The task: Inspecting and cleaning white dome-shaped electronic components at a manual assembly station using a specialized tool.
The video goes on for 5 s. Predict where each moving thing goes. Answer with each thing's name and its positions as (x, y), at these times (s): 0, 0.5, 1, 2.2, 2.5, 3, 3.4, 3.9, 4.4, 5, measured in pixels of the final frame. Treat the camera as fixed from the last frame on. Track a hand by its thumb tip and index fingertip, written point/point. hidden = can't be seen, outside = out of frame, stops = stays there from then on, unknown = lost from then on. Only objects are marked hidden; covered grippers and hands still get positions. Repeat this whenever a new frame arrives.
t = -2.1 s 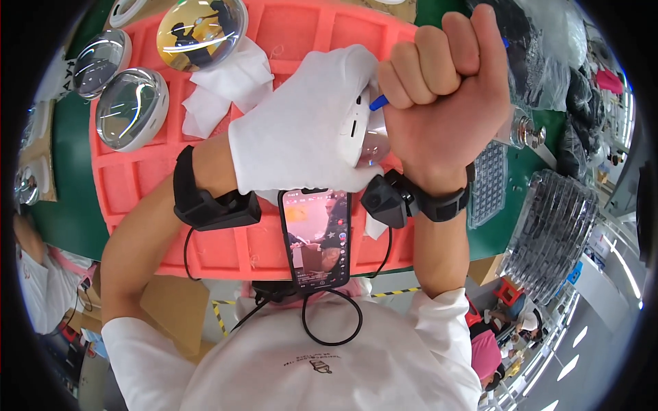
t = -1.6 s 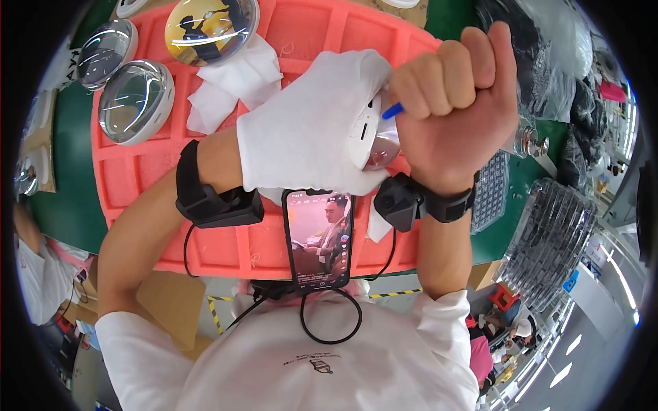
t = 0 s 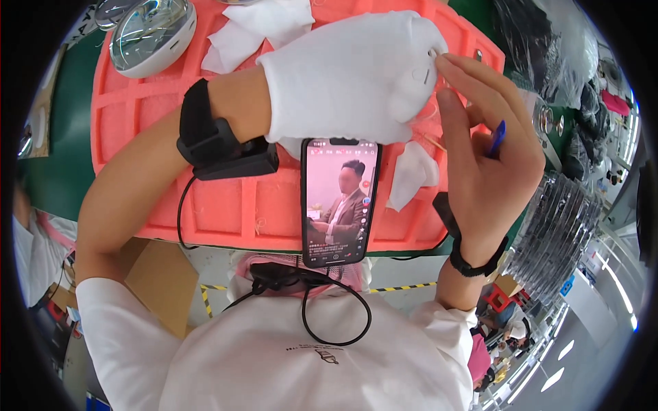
blue plastic pry tool: (493, 149) (476, 98) (477, 105) (505, 113) (507, 103) (462, 83) (493, 89) (502, 164) (535, 74) (504, 53)
left hand: (405, 119)/(431, 87) (419, 118)/(440, 65) (424, 134)/(453, 87) (418, 117)/(429, 61) (417, 120)/(429, 66) (423, 124)/(435, 71) (422, 121)/(421, 76) (415, 123)/(414, 93) (394, 104)/(429, 54) (416, 112)/(414, 54)
right hand: (455, 95)/(448, 69) (451, 83)/(460, 70) (458, 98)/(463, 80) (452, 87)/(457, 66) (459, 87)/(469, 81) (453, 96)/(475, 93) (450, 88)/(461, 90) (468, 153)/(479, 165) (592, 56)/(572, 98) (573, 39)/(529, 55)

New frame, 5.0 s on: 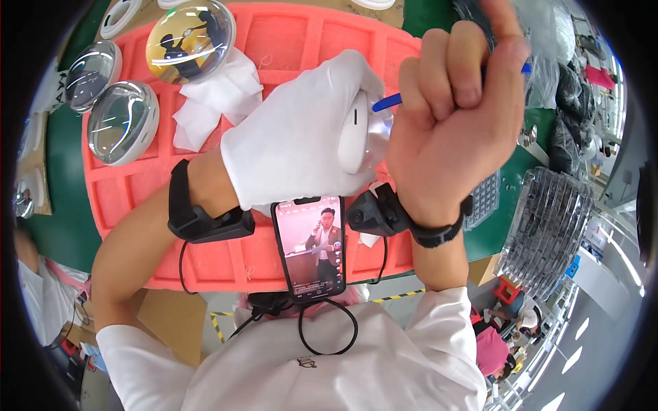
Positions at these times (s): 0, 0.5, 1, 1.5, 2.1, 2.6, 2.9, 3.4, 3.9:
white device with clear dome: (364, 133) (359, 133) (366, 137) (358, 153) (359, 143) (355, 146) (352, 143) (353, 142) (359, 142)
blue plastic pry tool: (450, 86) (440, 82) (441, 90) (441, 117) (442, 110) (436, 113) (441, 108) (440, 114) (436, 121)
left hand: (372, 155)/(364, 95) (366, 166)/(370, 92) (374, 152)/(371, 100) (362, 175)/(378, 104) (365, 170)/(377, 103) (366, 177)/(373, 111) (368, 177)/(368, 104) (372, 176)/(366, 111) (375, 174)/(367, 105)
right hand: (535, 48)/(479, 83) (559, 62)/(490, 99) (534, 62)/(498, 118) (520, 80)/(486, 125) (494, 66)/(466, 113) (478, 53)/(456, 121) (480, 42)/(455, 102) (491, 67)/(458, 117) (478, 60)/(452, 118)

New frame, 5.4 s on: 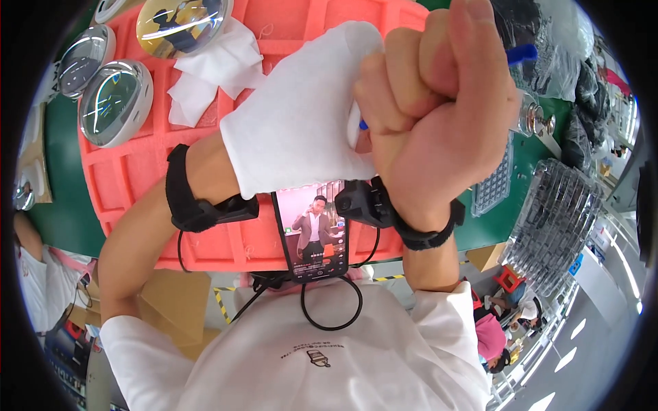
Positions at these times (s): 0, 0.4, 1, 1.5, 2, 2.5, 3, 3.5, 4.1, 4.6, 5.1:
white device with clear dome: (358, 125) (361, 124) (379, 99) (387, 99) (380, 101) (380, 101) (368, 114) (362, 127) (362, 122) (364, 114) (367, 118)
blue plastic pry tool: (444, 89) (439, 88) (518, 109) (435, 131) (416, 101) (475, 81) (465, 66) (447, 82) (445, 81) (441, 74) (467, 80)
left hand: (375, 140)/(366, 75) (385, 147)/(381, 63) (383, 144)/(382, 74) (400, 138)/(395, 76) (361, 139)/(394, 89) (379, 141)/(396, 69) (365, 158)/(380, 76) (364, 157)/(389, 89) (367, 158)/(390, 79) (372, 149)/(386, 94) (370, 130)/(373, 88)
right hand: (496, 13)/(476, 85) outside/(469, 85) (499, 49)/(461, 69) (393, 94)/(406, 107) (399, 97)/(432, 94) unknown

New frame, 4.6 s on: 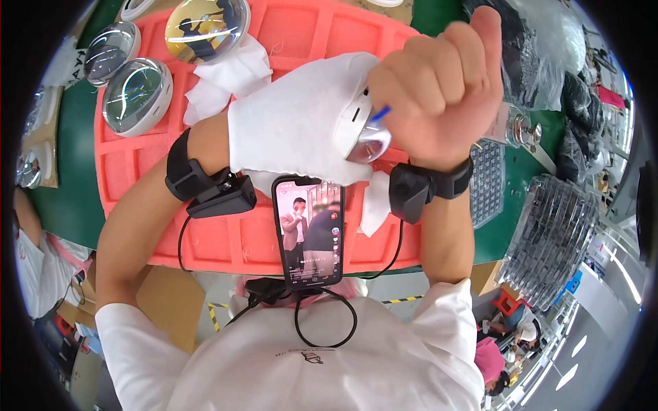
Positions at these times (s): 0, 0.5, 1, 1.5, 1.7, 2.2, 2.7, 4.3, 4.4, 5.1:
white device with clear dome: (361, 124) (364, 129) (370, 126) (367, 123) (364, 123) (380, 123) (375, 118) (348, 151) (346, 153) hidden
blue plastic pry tool: (426, 82) (449, 87) (463, 84) (445, 84) (443, 88) (453, 93) (451, 93) (417, 110) (415, 113) (401, 65)
left hand: (368, 158)/(381, 106) (366, 141)/(369, 101) (371, 160)/(384, 98) (365, 160)/(378, 85) (362, 160)/(377, 89) (377, 155)/(390, 88) (374, 153)/(380, 89) (359, 170)/(383, 105) (359, 172)/(382, 106) (352, 180)/(388, 96)
right hand: (507, 24)/(487, 87) (520, 27)/(484, 71) (543, 43)/(508, 53) (534, 41)/(500, 58) (517, 40)/(491, 72) (555, 73)/(521, 111) (538, 67)/(505, 118) (495, 39)/(465, 119) (490, 38)/(462, 123) (396, 20)/(361, 97)

